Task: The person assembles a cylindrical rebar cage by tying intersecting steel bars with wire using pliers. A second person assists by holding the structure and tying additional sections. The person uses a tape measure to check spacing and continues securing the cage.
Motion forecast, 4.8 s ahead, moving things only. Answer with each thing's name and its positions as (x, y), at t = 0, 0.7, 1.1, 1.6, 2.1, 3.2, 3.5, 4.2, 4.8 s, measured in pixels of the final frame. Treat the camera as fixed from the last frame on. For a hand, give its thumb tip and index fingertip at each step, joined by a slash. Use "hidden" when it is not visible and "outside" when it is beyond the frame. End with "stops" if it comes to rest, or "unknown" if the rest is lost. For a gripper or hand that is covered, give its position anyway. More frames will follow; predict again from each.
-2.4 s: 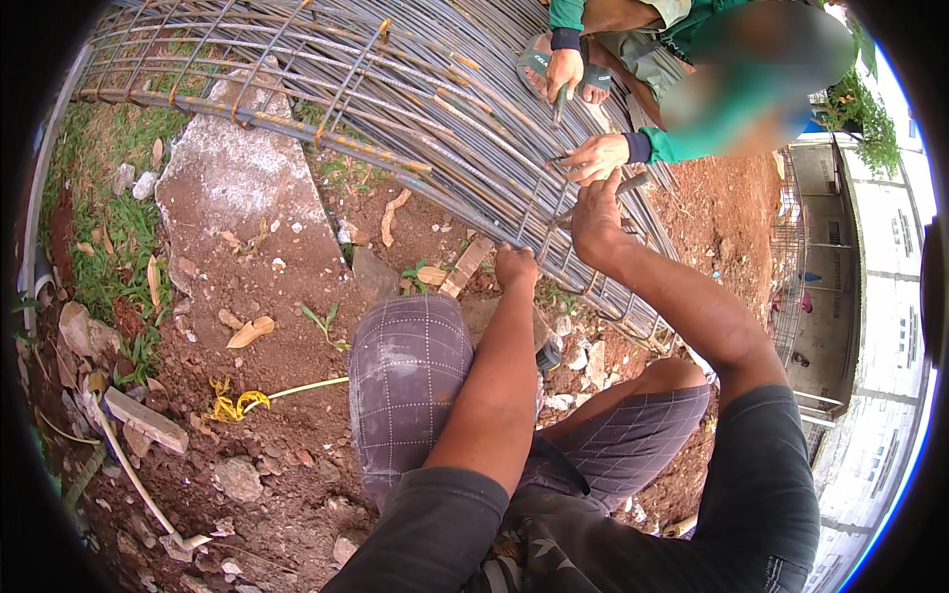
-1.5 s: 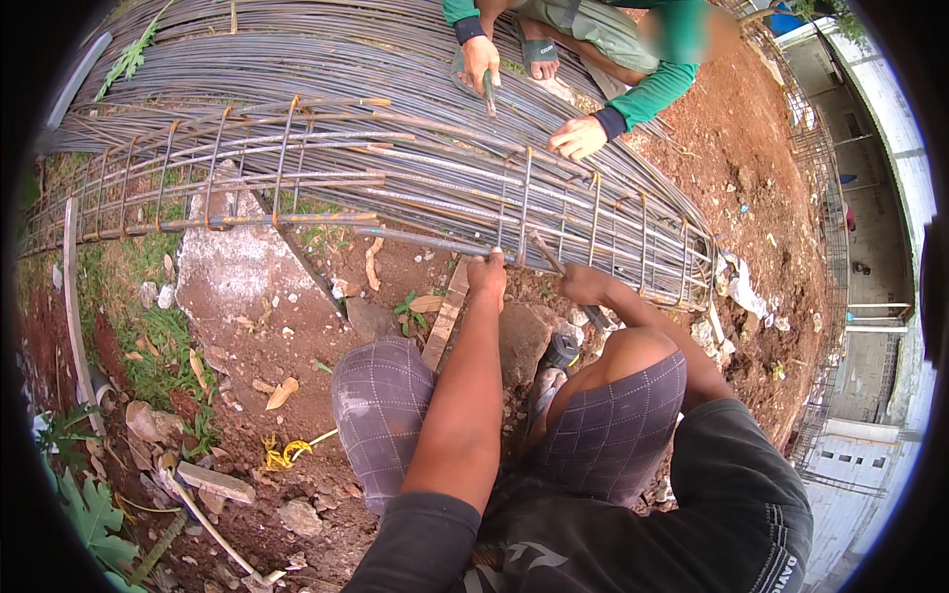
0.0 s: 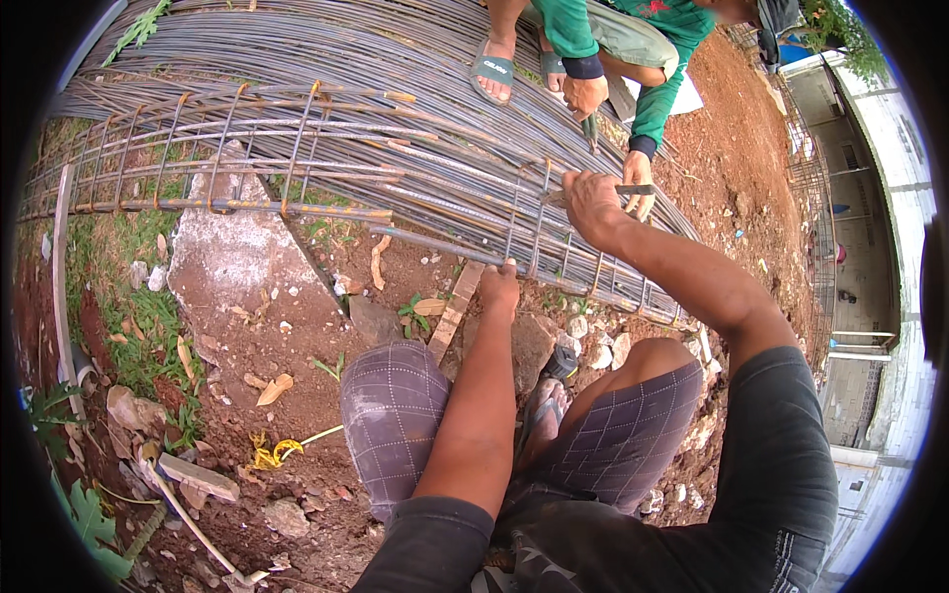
dark metal tying pliers: (596, 193) (589, 230) (607, 195) (606, 186) (608, 187) (603, 279) (587, 217) (590, 193) (596, 199)
right hand: (581, 204)/(583, 185) (605, 239)/(604, 229) (609, 212)/(609, 205) (600, 212)/(598, 191) (583, 200)/(585, 181) (595, 291)/(593, 273) (594, 238)/(590, 226) (583, 206)/(588, 196) (590, 207)/(591, 203)

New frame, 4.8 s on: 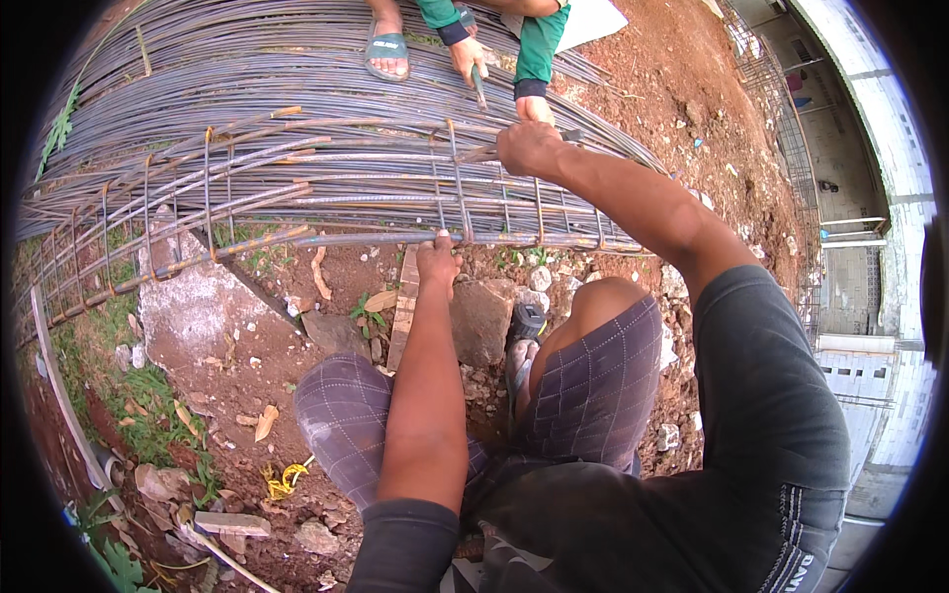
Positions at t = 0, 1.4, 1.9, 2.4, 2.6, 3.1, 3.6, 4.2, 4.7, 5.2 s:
dark metal tying pliers: (516, 145) (568, 217) (554, 257) (525, 291) (515, 284) (523, 282) (526, 269) (522, 273) (558, 286) (549, 276)
left hand: (446, 231)/(453, 245) (408, 231)/(412, 231) (405, 226)/(413, 227) (403, 226)/(412, 228) (406, 225)/(414, 225) (406, 226)/(413, 227) (405, 233)/(409, 234) (376, 223)/(376, 223) (382, 224)/(380, 227) (365, 234)/(369, 232)
right hand: (510, 155)/(513, 150) (542, 212)/(536, 213) (563, 294)/(556, 276) (535, 318)/(521, 297) (533, 308)/(514, 292) (536, 292)/(516, 288) (542, 270)/(543, 264) (536, 298)/(523, 288) (555, 308)/(537, 289) (565, 302)/(538, 281)

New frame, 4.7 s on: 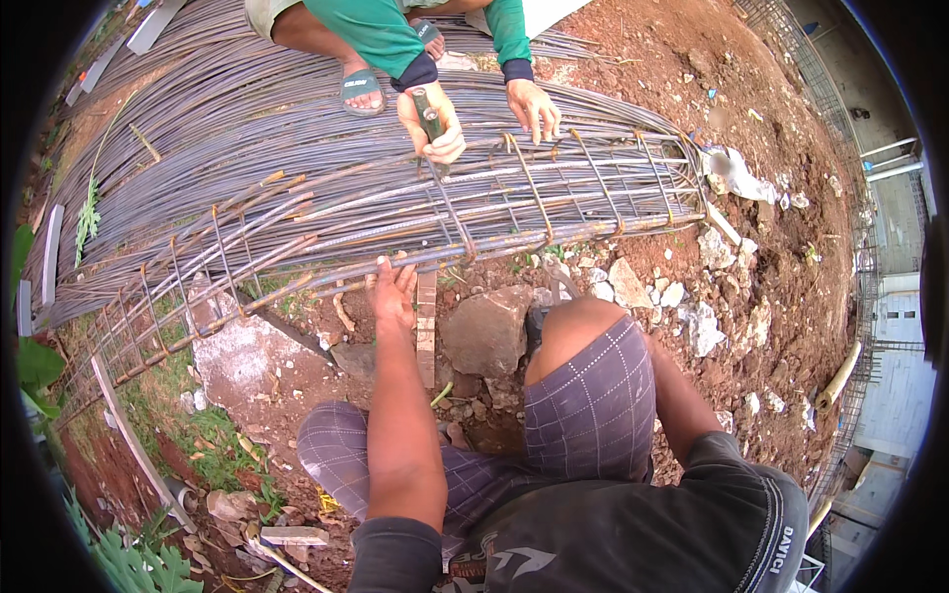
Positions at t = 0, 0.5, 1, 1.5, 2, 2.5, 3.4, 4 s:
dark metal tying pliers: (564, 285) (550, 277) (536, 279) (526, 280) (565, 284) (550, 290) (547, 282) (560, 265)
left hand: (382, 258)/(386, 258) (369, 269)/(376, 265) (369, 273)/(374, 271) (377, 270)/(379, 269) (382, 270)/(386, 267) (376, 268)/(381, 266) (381, 268)/(384, 267) (372, 265)/(375, 264)
right hand: (561, 310)/(546, 290) (567, 302)/(542, 283) (547, 300)/(531, 279) (527, 290)/(523, 269) (567, 312)/(561, 290) (546, 310)/(548, 287) (540, 294)/(531, 300) (565, 284)/(564, 276)

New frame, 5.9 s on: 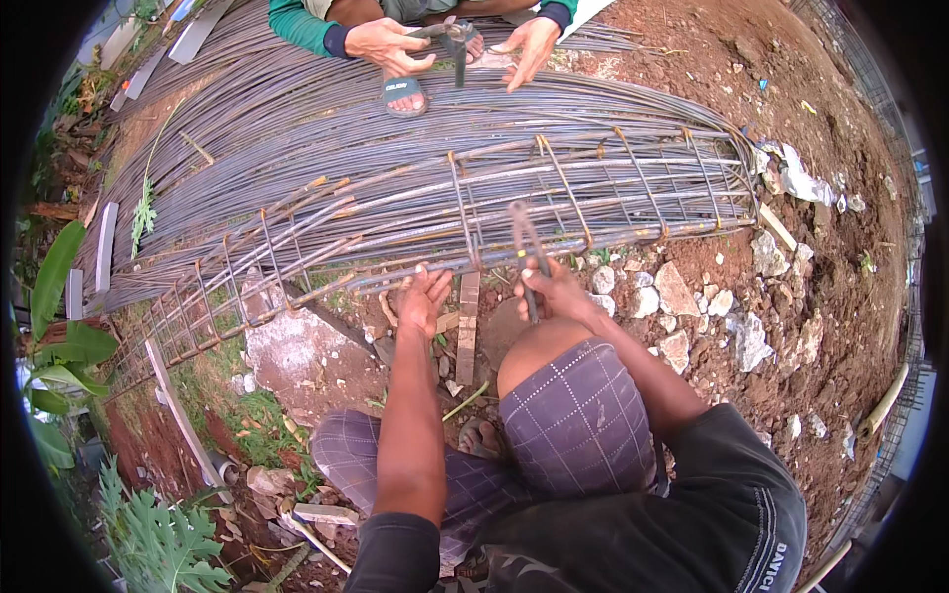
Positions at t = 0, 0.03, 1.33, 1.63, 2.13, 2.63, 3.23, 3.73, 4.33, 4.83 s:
dark metal tying pliers: (528, 255) (549, 250) (512, 277) (543, 297) (556, 230) (556, 223) (504, 234) (491, 247) (454, 251) (416, 285)
short rebar cage section: (531, 200) (529, 202) (542, 198) (543, 202) (548, 208) (510, 218) (468, 235) (492, 228) (493, 220) (481, 224)
rectangular steel stirrup: (467, 211) (467, 211) (467, 211) (467, 211) (467, 211) (467, 211) (467, 211) (428, 239) (372, 251) (348, 265)
left hand: (419, 269)/(425, 266) (420, 268)/(426, 264) (422, 264)/(429, 269) (434, 276)/(446, 281) (452, 275)/(445, 284) (392, 221)/(389, 215) (349, 246)/(347, 235) (344, 239)/(346, 227) (316, 244)/(321, 235) (284, 250)/(292, 235)
right hand: (524, 274)/(526, 264) (518, 280)/(521, 270) (505, 308)/(513, 292) (556, 322)/(556, 304) (567, 261)/(566, 243) (546, 236)/(550, 241) (501, 241)/(505, 238) (468, 261)/(489, 239) (441, 268)/(462, 245) (414, 304)/(431, 275)

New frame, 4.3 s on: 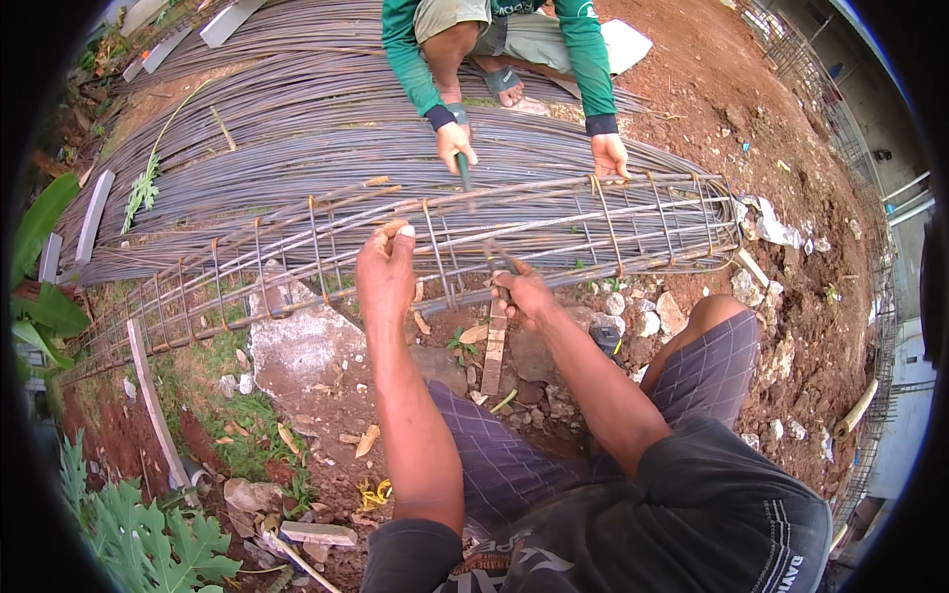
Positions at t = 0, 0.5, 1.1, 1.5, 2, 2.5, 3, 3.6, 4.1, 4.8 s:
dark metal tying pliers: (503, 267) (464, 295) (572, 273) (573, 270) (546, 290) (499, 295) (613, 260) (709, 282) hidden hidden
short rebar cage section: (571, 233) (556, 236) (577, 234) (579, 229) (571, 223) (585, 211) (604, 203) (602, 209) (611, 199) (599, 208)
rectangular steel stirrup: (442, 252) (431, 257) (445, 248) (445, 248) (445, 248) (447, 247) (366, 113) stops
left hand: (404, 231)/(402, 227) (362, 233)/(367, 223) (477, 264)/(469, 260) (492, 277)/(497, 286) (530, 269)/(545, 269) (554, 276)/(558, 274) (557, 263)/(555, 261) (542, 258)/(541, 255) (534, 245)/(537, 243) (529, 245)/(529, 251)
right hand: (494, 280)/(506, 264) (466, 311)/(474, 288) (563, 285)/(568, 275) (580, 280)/(578, 266) (556, 293)/(549, 282) (511, 288)/(511, 290) (631, 280)/(623, 254) (714, 308)/(712, 289) (695, 325)/(697, 308) (670, 195)/(683, 182)

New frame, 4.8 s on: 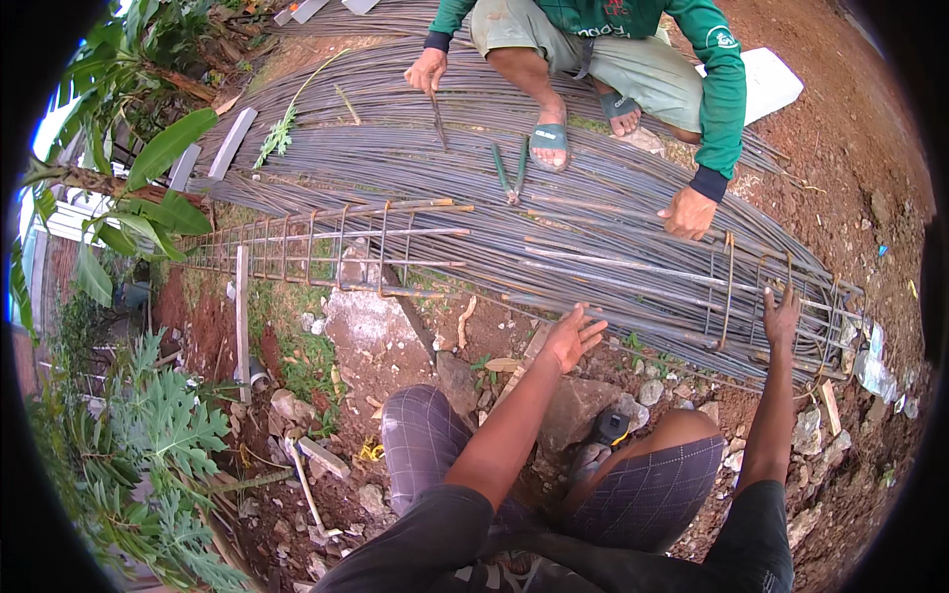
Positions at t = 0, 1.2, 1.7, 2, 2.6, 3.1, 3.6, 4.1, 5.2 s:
short rebar cage section: (675, 285) (672, 282) (632, 276) (581, 277) (583, 269) (585, 272) (580, 270) (575, 269) (545, 260)
left hand: (575, 305)/(582, 306) (588, 298)/(582, 319) (592, 311)/(574, 326) (542, 293)/(531, 317) (542, 286)/(528, 305) (543, 298)/(529, 324) (543, 301)/(529, 317) (536, 293)/(523, 313) (512, 287)/(504, 305)
right hand: (767, 291)/(789, 280) (633, 244)/(651, 230) (623, 239)/(644, 225) (578, 224)/(604, 210) (575, 219)/(586, 211) (582, 229)/(594, 216) (567, 219)/(593, 213) (560, 212)/(577, 205) (530, 201)/(547, 190)

